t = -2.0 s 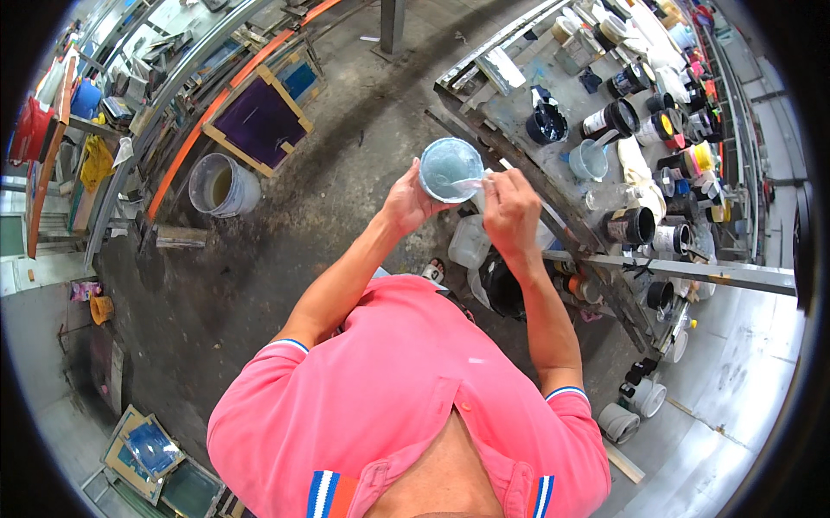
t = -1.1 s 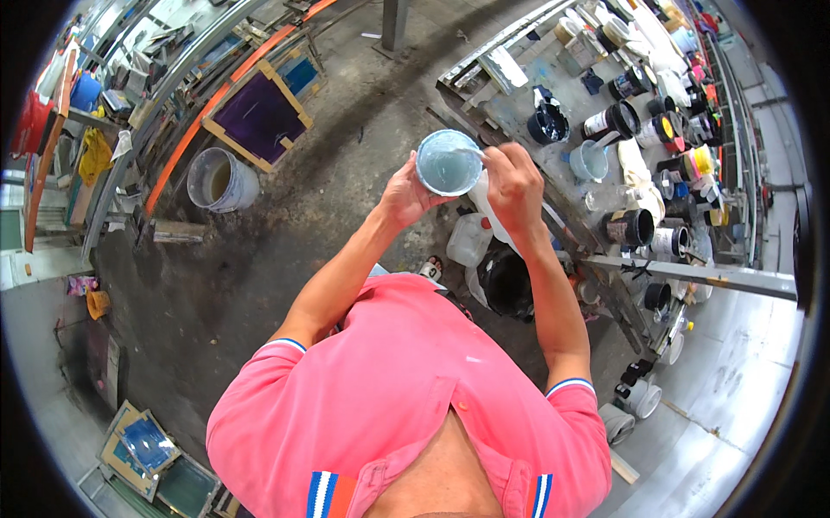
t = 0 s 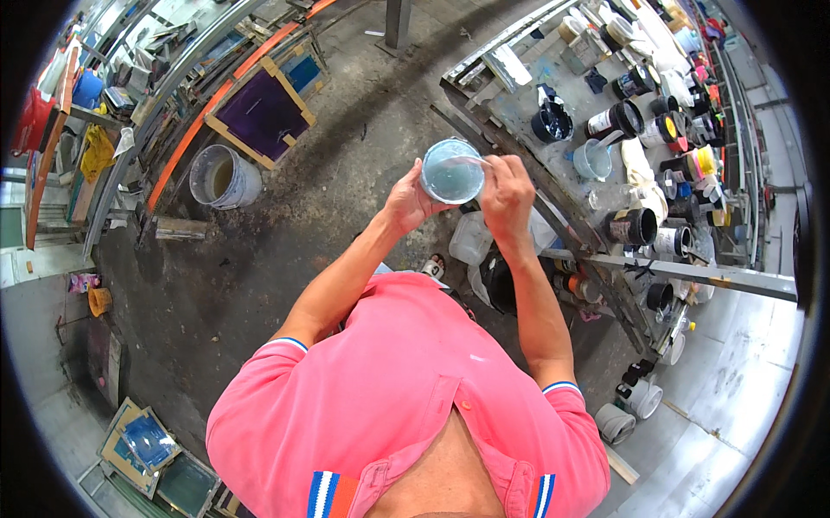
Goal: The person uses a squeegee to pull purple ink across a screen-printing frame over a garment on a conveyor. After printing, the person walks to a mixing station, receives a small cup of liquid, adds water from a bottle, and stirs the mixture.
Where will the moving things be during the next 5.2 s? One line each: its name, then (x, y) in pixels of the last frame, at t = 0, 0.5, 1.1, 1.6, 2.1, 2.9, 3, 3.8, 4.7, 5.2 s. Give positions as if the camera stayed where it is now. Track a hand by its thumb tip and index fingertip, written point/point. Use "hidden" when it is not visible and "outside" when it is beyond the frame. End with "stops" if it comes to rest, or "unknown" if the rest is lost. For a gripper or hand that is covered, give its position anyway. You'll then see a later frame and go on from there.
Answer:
small plastic cup of blue-grey mixture: (453, 171) (460, 169) (449, 154) (452, 152) (445, 150) (448, 147) (452, 147) (454, 156) (454, 161) (454, 164)
flat white stirring stick: (469, 161) (475, 186) (476, 156) (466, 149) (478, 148) (470, 137) (476, 134) (477, 164) (471, 143) (486, 153)
left hand: (416, 157)/(446, 158) (420, 154)/(452, 154) (416, 144)/(447, 144) (419, 140)/(449, 140) (416, 141)/(446, 140) (418, 137)/(449, 137) (418, 138)/(449, 138) (419, 144)/(450, 143) (417, 149)/(449, 149) (418, 152)/(448, 153)
right hand: (483, 168)/(485, 168) (481, 188)/(478, 185) (490, 162)/(493, 160) (482, 152)/(483, 152) (491, 149)/(493, 148) (491, 143)/(493, 147) (494, 144)/(496, 148) (499, 158)/(499, 164) (496, 145)/(497, 145) (505, 157)/(507, 156)

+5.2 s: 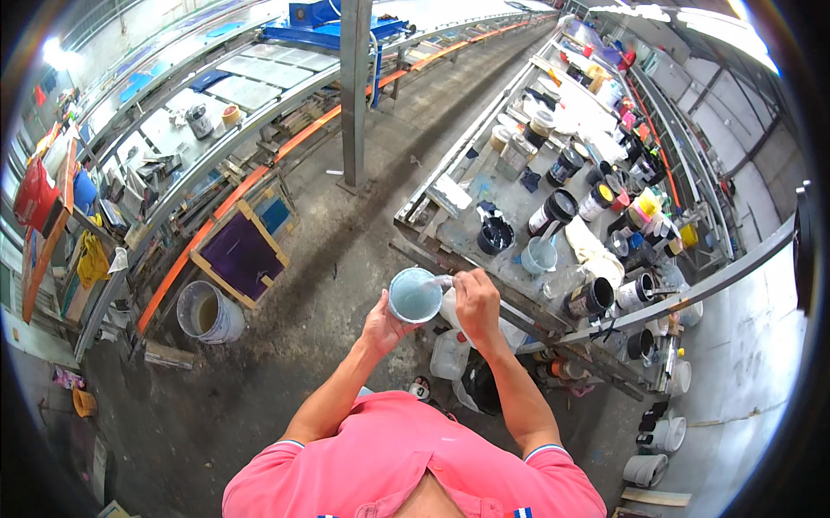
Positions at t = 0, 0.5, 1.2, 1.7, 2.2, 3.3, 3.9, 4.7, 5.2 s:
small plastic cup of blue-grey mixture: (415, 295) (421, 294) (423, 290) (420, 292) (417, 294) (421, 289) (422, 292) (420, 295) (446, 278)
flat white stirring stick: (437, 282) (436, 301) (437, 299) (423, 277) (429, 280) (439, 279) (437, 297) (433, 279) (466, 287)
left hand: (383, 289)/(409, 286) (390, 288)/(415, 285) (391, 283)/(418, 281) (388, 284)/(415, 282) (384, 287)/(410, 285) (390, 283)/(417, 278) (389, 285)/(414, 281) (393, 283)/(417, 284) (417, 273)/(440, 270)
right hand: (453, 282)/(455, 280) (449, 290)/(452, 292) (453, 289)/(454, 294) (439, 280)/(439, 275) (450, 279)/(450, 275) (457, 281)/(457, 283) (460, 286)/(460, 289) (454, 287)/(454, 289) (481, 282)/(480, 282)

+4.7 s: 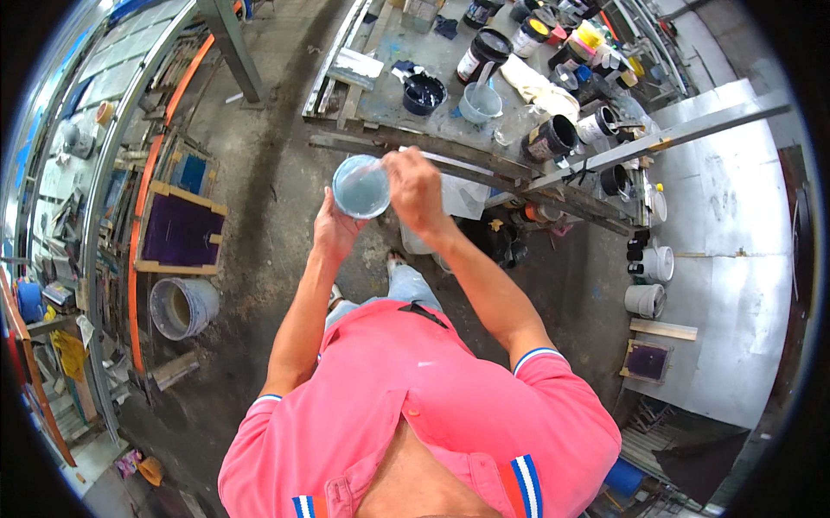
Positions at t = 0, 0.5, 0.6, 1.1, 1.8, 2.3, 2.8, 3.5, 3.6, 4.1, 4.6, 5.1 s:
small plastic cup of blue-grey mixture: (362, 186) (385, 158) (391, 158) (394, 155) (409, 186) (417, 201) (421, 198) (433, 191) (437, 189) (443, 174) (402, 187) (341, 216)
flat white stirring stick: (368, 168) (410, 164) (412, 152) (408, 172) (420, 205) (427, 221) (430, 218) (442, 212) (445, 210) (449, 194) (415, 211) (359, 229)
clear plastic water bottle: (512, 128) (512, 128) (512, 128) (512, 128) (494, 206) (472, 214) (476, 210) (493, 210) (498, 209) (525, 189) (525, 128) (523, 134)
left hand: (328, 186)/(355, 176) (350, 164)/(375, 151) (356, 164)/(380, 151) (374, 166)/(391, 152) (378, 180)/(400, 177) (389, 192)/(408, 192) (392, 190)/(413, 190) (405, 180)/(427, 182) (409, 179)/(430, 180) (416, 165)/(436, 165) (381, 185)/(398, 174) (318, 227)/(335, 209)
right hand: (395, 169)/(396, 171) (425, 153)/(425, 153) (428, 151)/(427, 147) (491, 151)/(509, 149) (487, 200)/(480, 197) (455, 197)/(454, 213) (458, 195)/(457, 208) (476, 194)/(472, 208) (480, 194)/(475, 207) (515, 195)/(506, 188) (501, 130)/(530, 129) (455, 193)/(455, 203)

